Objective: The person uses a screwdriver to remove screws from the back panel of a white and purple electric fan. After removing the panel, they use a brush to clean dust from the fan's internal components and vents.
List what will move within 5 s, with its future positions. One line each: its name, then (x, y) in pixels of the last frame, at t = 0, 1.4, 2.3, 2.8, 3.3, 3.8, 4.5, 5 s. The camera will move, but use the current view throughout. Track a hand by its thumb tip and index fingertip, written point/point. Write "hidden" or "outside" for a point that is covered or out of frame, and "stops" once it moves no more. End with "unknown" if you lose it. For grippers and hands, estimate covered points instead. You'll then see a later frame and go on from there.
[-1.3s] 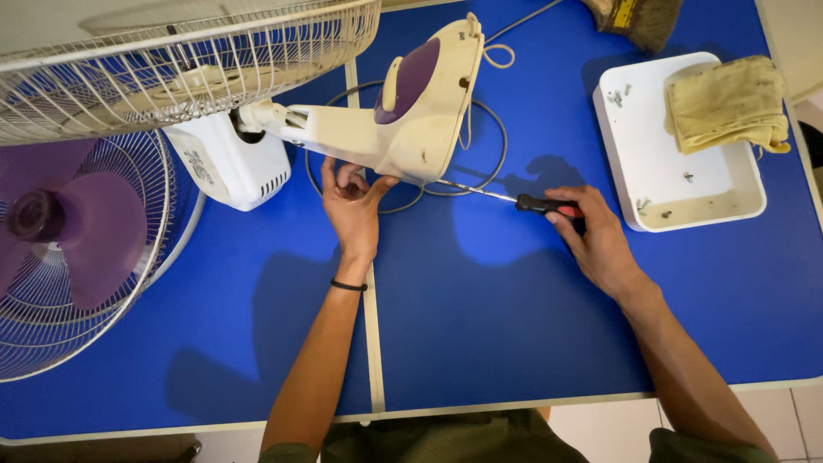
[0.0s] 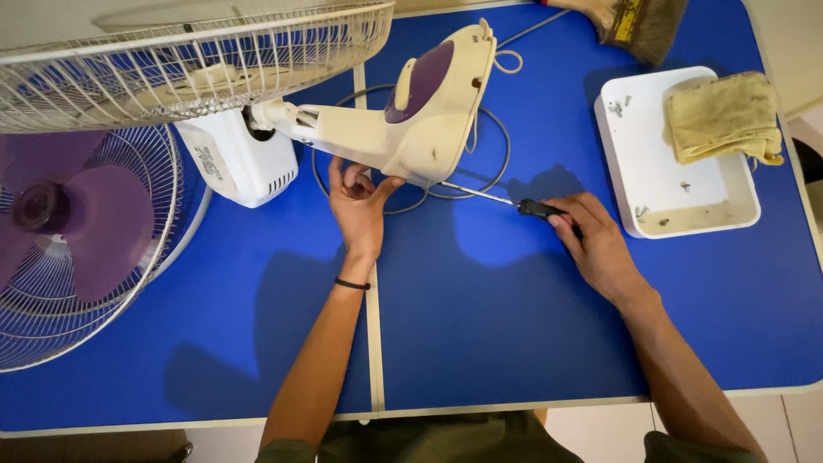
left hand: (404, 178)/(350, 141) (403, 180)/(349, 142) (403, 182)/(352, 146) (403, 184)/(348, 146) (392, 186)/(349, 148) (400, 195)/(382, 195) (447, 216)/(451, 197) (452, 218)/(444, 190)
right hand: (550, 220)/(546, 202) (540, 225)/(536, 203) (531, 225)/(530, 204) stops

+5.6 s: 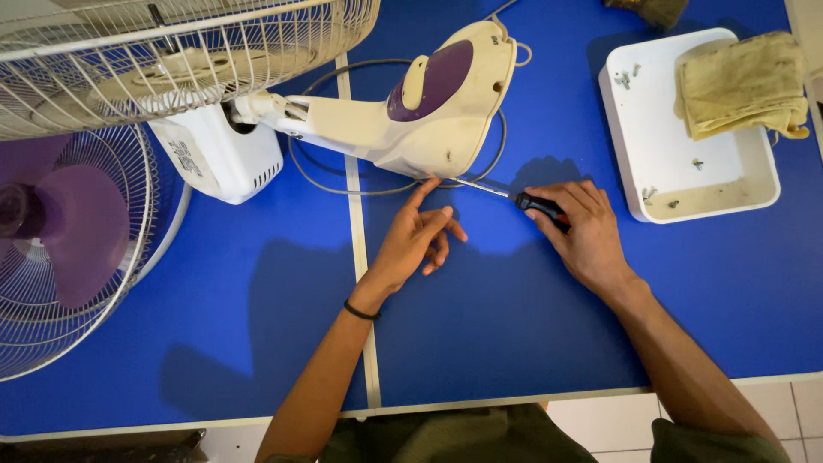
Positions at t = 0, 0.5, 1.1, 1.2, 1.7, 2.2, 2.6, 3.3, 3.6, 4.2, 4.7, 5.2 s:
black and red screwdriver: (522, 199) (524, 200) (530, 204) (531, 204) (537, 210) (537, 217) (542, 226) (577, 220) (577, 220) (577, 220) (552, 232) (531, 232)
small metal screw: hidden hidden hidden (441, 184) (441, 198) (456, 212) (532, 200) (687, 176) (683, 185) hidden hidden hidden
left hand: (448, 210)/(437, 176) (450, 211)/(437, 177) (441, 207)/(432, 177) (439, 206)/(431, 177) (430, 196)/(444, 197) (457, 214)/(456, 206) (530, 232)/(529, 221) (674, 191)/(680, 169) (670, 206)/(667, 187) (662, 220)/(657, 182) (533, 237)/(544, 217) (427, 231)/(402, 209)
right hand: (531, 216)/(531, 195) (532, 216)/(534, 193) (538, 217)/(538, 193) (540, 218)/(540, 194) (548, 226)/(548, 201) (553, 231)/(548, 206) (560, 231)/(561, 199) (692, 181)/(698, 174) (697, 188)/(702, 177) (677, 198)/(690, 187) (571, 251)/(570, 224) (542, 248)/(541, 223)

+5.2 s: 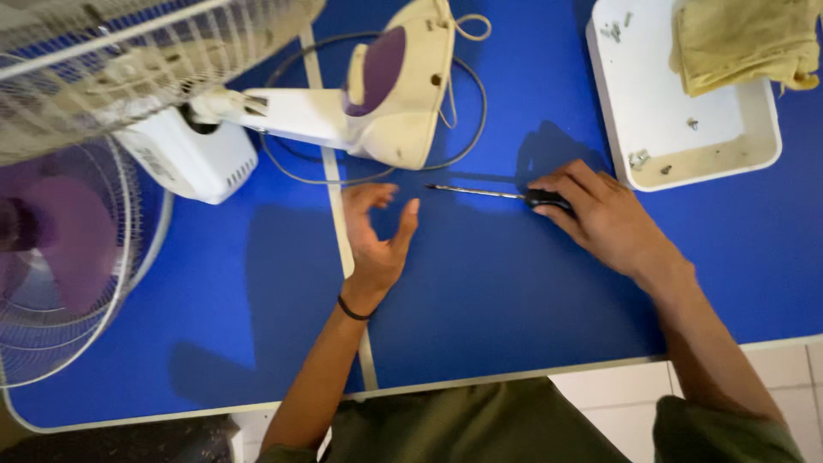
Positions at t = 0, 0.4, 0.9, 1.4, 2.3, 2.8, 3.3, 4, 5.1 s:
black and red screwdriver: (530, 197) (517, 187) (514, 176) (514, 176) (525, 158) (526, 152) (526, 151) (525, 143) (521, 140)
left hand: (417, 202)/(389, 181) (417, 182)/(321, 138) (410, 168)/(306, 124) (415, 166)/(331, 106) (416, 154)/(326, 115) (416, 155)/(329, 115) (420, 157)/(331, 116) (417, 157)/(329, 118) (414, 155)/(323, 122)
right hand: (540, 213)/(539, 187) (524, 202)/(521, 179) (518, 192)/(517, 168) (525, 186)/(527, 171) (535, 180)/(544, 158) (541, 165)/(549, 151) (542, 161)/(548, 148) (545, 145)/(548, 140) (547, 149)/(555, 128)

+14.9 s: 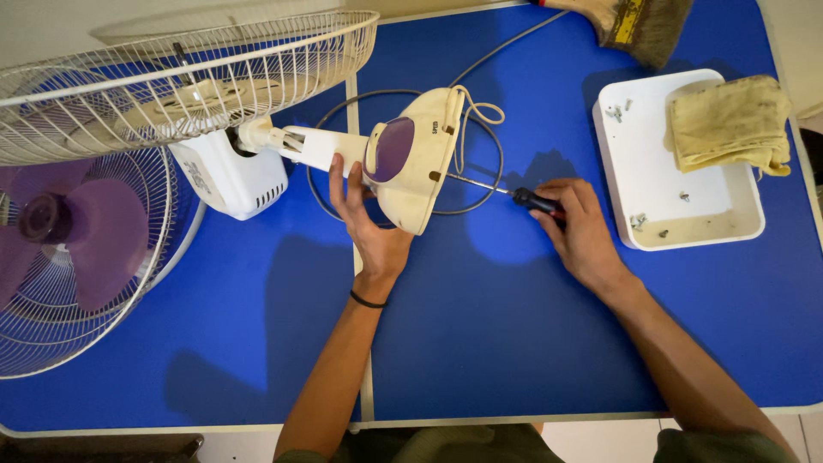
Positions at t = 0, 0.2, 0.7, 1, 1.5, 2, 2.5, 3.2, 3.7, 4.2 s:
black and red screwdriver: (521, 195) (520, 195) (520, 200) (519, 198) (519, 201) (516, 209) stops
right hand: (533, 215)/(542, 194) (532, 221)/(542, 184) (529, 218)/(541, 195) (535, 210)/(535, 191) (532, 215)/(533, 198) (519, 229)/(536, 201) (521, 225)/(532, 203) (514, 230)/(524, 204) stops

